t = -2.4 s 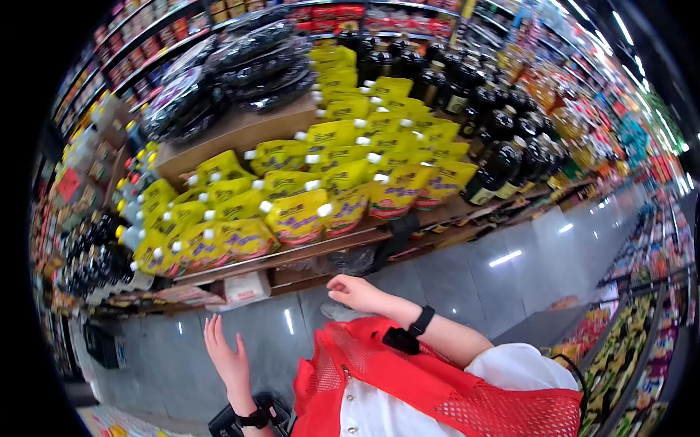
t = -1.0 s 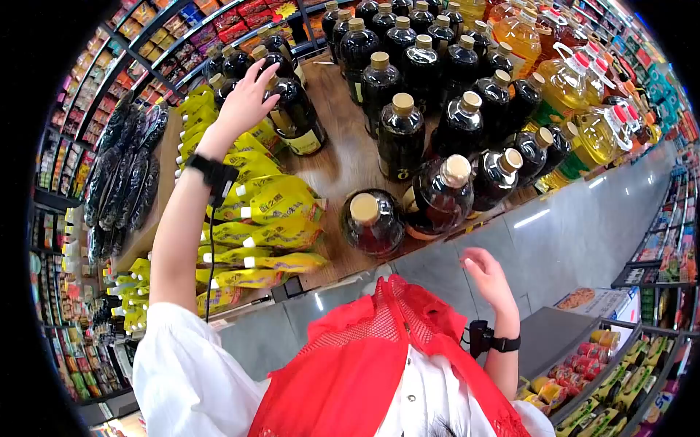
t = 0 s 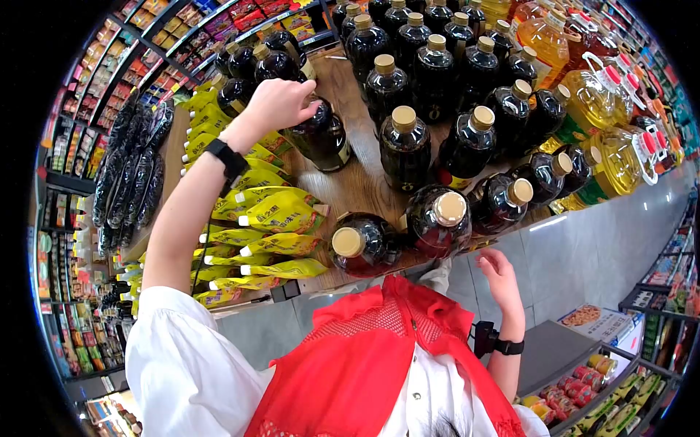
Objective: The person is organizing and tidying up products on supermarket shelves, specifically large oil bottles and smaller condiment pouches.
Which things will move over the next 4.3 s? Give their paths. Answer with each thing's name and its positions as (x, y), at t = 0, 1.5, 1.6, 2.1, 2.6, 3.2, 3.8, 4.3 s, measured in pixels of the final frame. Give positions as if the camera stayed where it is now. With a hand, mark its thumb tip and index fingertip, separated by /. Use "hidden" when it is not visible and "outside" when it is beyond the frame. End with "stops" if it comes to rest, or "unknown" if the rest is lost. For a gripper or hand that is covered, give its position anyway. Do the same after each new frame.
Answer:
dark soy sauce bottle with gold cap: (318, 133) (341, 171) (340, 172) (341, 167) (341, 160) stops
dark soy sauce bottle with gold cap: (276, 68) (276, 68) (276, 68) (276, 68) (276, 68) (289, 85) (304, 92) (319, 98)
left hand: (316, 99)/(301, 91) (335, 116)/(323, 121) (334, 115)/(323, 119) (339, 116)/(327, 119) (401, 127)/(415, 106) (275, 53)/(270, 42) (295, 55)/(286, 55) (303, 76)/(308, 68)
right hand: (482, 258)/(481, 250) (471, 265)/(471, 257) (469, 264)/(470, 255) (468, 256)/(467, 251) (466, 258)/(467, 251) (491, 274)/(494, 268) (483, 257)/(484, 250) (476, 262)/(477, 257)

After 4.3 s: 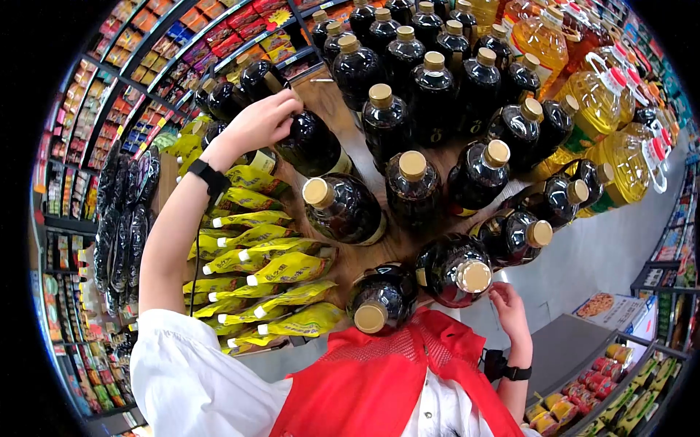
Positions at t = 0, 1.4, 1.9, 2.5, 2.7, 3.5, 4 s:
dark soy sauce bottle with gold cap: (313, 145) (334, 134) (320, 144) (321, 143) (320, 143) (464, 159) hidden
left hand: (290, 119)/(295, 110) (312, 97)/(299, 92) (301, 112)/(286, 105) (310, 110)/(291, 104) (311, 111)/(292, 105) (427, 345)/(427, 320) (636, 247)/(641, 240)
right hand: (492, 290)/(493, 284) (487, 290)/(489, 283) (496, 295)/(497, 288) (493, 296)/(495, 289) (495, 295)/(497, 287) (623, 275)/(623, 271) (679, 242)/(679, 239)

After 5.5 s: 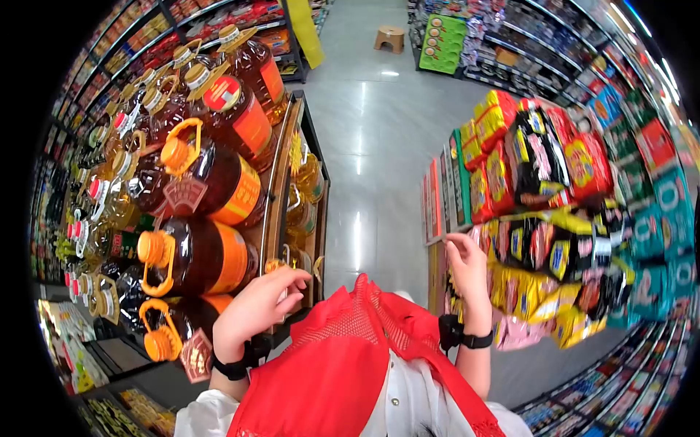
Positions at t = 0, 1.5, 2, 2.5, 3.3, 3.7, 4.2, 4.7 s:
left hand: (297, 293)/(305, 275) (235, 34)/(231, 38) (181, 69)/(178, 75) (133, 100)/(130, 104) (114, 124)/(113, 129) (115, 126)/(113, 130) (118, 122)/(117, 126) (114, 121)/(113, 124)
right hand: (450, 242)/(450, 235) (267, 11)/(267, 12) (195, 45)/(194, 47) (158, 72)/(159, 73) (83, 151)/(76, 155) (81, 159)/(78, 164) (83, 159)/(79, 165) (85, 154)/(81, 160)

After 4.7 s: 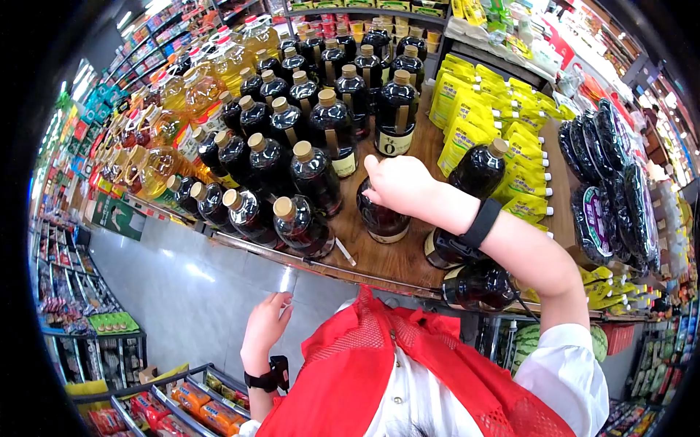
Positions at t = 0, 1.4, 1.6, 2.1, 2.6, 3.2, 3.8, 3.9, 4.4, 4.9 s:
dark soy sauce bottle with gold cap: (383, 210) (380, 175) (385, 169) (387, 162) stops
dark soy sauce bottle with gold cap: (305, 96) (305, 96) (305, 96) (307, 98) (314, 90) (316, 87) (309, 97) stops
left hand: (290, 306)/(289, 295) (183, 125)/(194, 105) (252, 62)/(264, 52) (301, 89)/(307, 79) (317, 67)/(314, 61) (315, 66)/(318, 59) (305, 80)/(308, 71) (305, 86)/(307, 75) (318, 68)/(312, 66) (335, 50)/(333, 40)
right hand: (368, 192)/(379, 170) (384, 130)/(402, 126) (386, 123)/(405, 120) (390, 125)/(406, 124) stops

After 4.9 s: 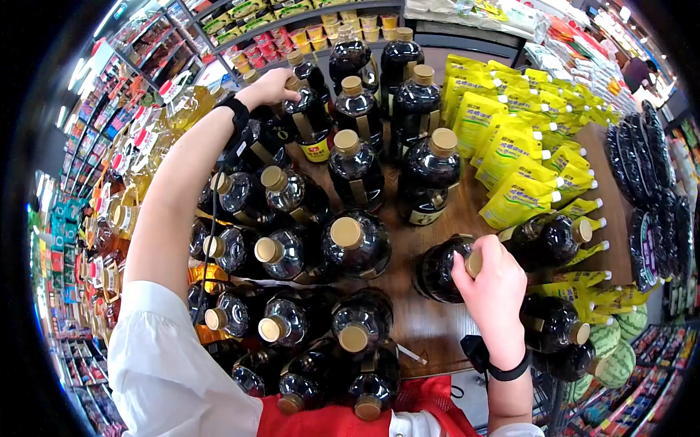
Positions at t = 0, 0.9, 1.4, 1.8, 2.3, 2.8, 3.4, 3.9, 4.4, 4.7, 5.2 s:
dark soy sauce bottle with gold cap: (445, 270) (447, 268) (447, 267) (446, 268) (445, 268) (445, 267) (446, 272) (445, 267) (446, 270) (421, 259) (349, 255)
dark soy sauce bottle with gold cap: (357, 175) (364, 178) (310, 155) (305, 156) (303, 153) hidden hidden hidden hidden hidden hidden
dark soy sauce bottle with gold cap: (357, 246) (357, 246) (357, 246) (357, 246) (357, 246) (357, 246) (362, 217) (357, 178) (356, 181) (354, 178) (353, 164)
left hand: (299, 95)/(289, 79) (348, 160)/(357, 137) (281, 136)/(289, 117) (286, 130)/(282, 119) (338, 89)/(338, 67) (384, 186)/(380, 156) (359, 183)/(349, 158) (356, 143)/(351, 123) (357, 155)/(351, 134) (359, 148)/(358, 121) (357, 145)/(359, 123)
right hand: (456, 253)/(477, 250) (458, 252)/(482, 252) (457, 255)/(482, 253) (458, 255)/(482, 253) (457, 252)/(482, 252) (456, 250)/(481, 248) (461, 254)/(485, 251) (457, 251)/(483, 249) (454, 247)/(481, 244) (410, 228)/(439, 226) (319, 237)/(345, 217)

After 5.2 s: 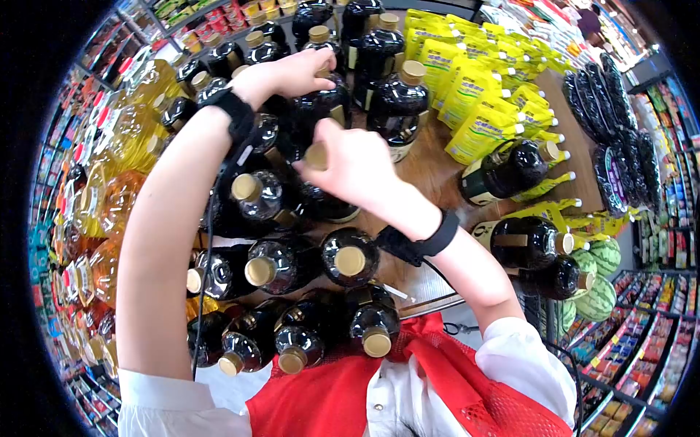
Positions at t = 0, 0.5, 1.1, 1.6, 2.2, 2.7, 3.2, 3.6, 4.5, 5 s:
dark soy sauce bottle with gold cap: (327, 191) (326, 172) (332, 174) stops
dark soy sauce bottle with gold cap: (323, 105) (322, 100) (341, 121) (341, 121) (341, 121) hidden hidden hidden hidden hidden
dark soy sauce bottle with gold cap: (523, 243) (523, 243) (523, 243) (523, 243) (512, 251) (440, 212) (421, 186) (415, 187) (405, 177) (405, 177)
left hand: (328, 83)/(329, 64) (325, 80)/(327, 61) (328, 90)/(345, 51) (446, 356)/(457, 324) (371, 383)/(379, 366) (268, 398)/(264, 387) (230, 382)/(225, 368) (238, 382)/(233, 363) (332, 400)/(343, 383) (513, 306)/(517, 280)
right hand: (301, 164)/(326, 140) (349, 197)/(366, 148) (522, 302)/(533, 285) (545, 255)/(574, 230) (542, 240)/(551, 234) (462, 180)/(486, 166) (432, 159)/(456, 138) (415, 156)/(428, 134) (553, 268)/(575, 240) (563, 263)/(576, 251)

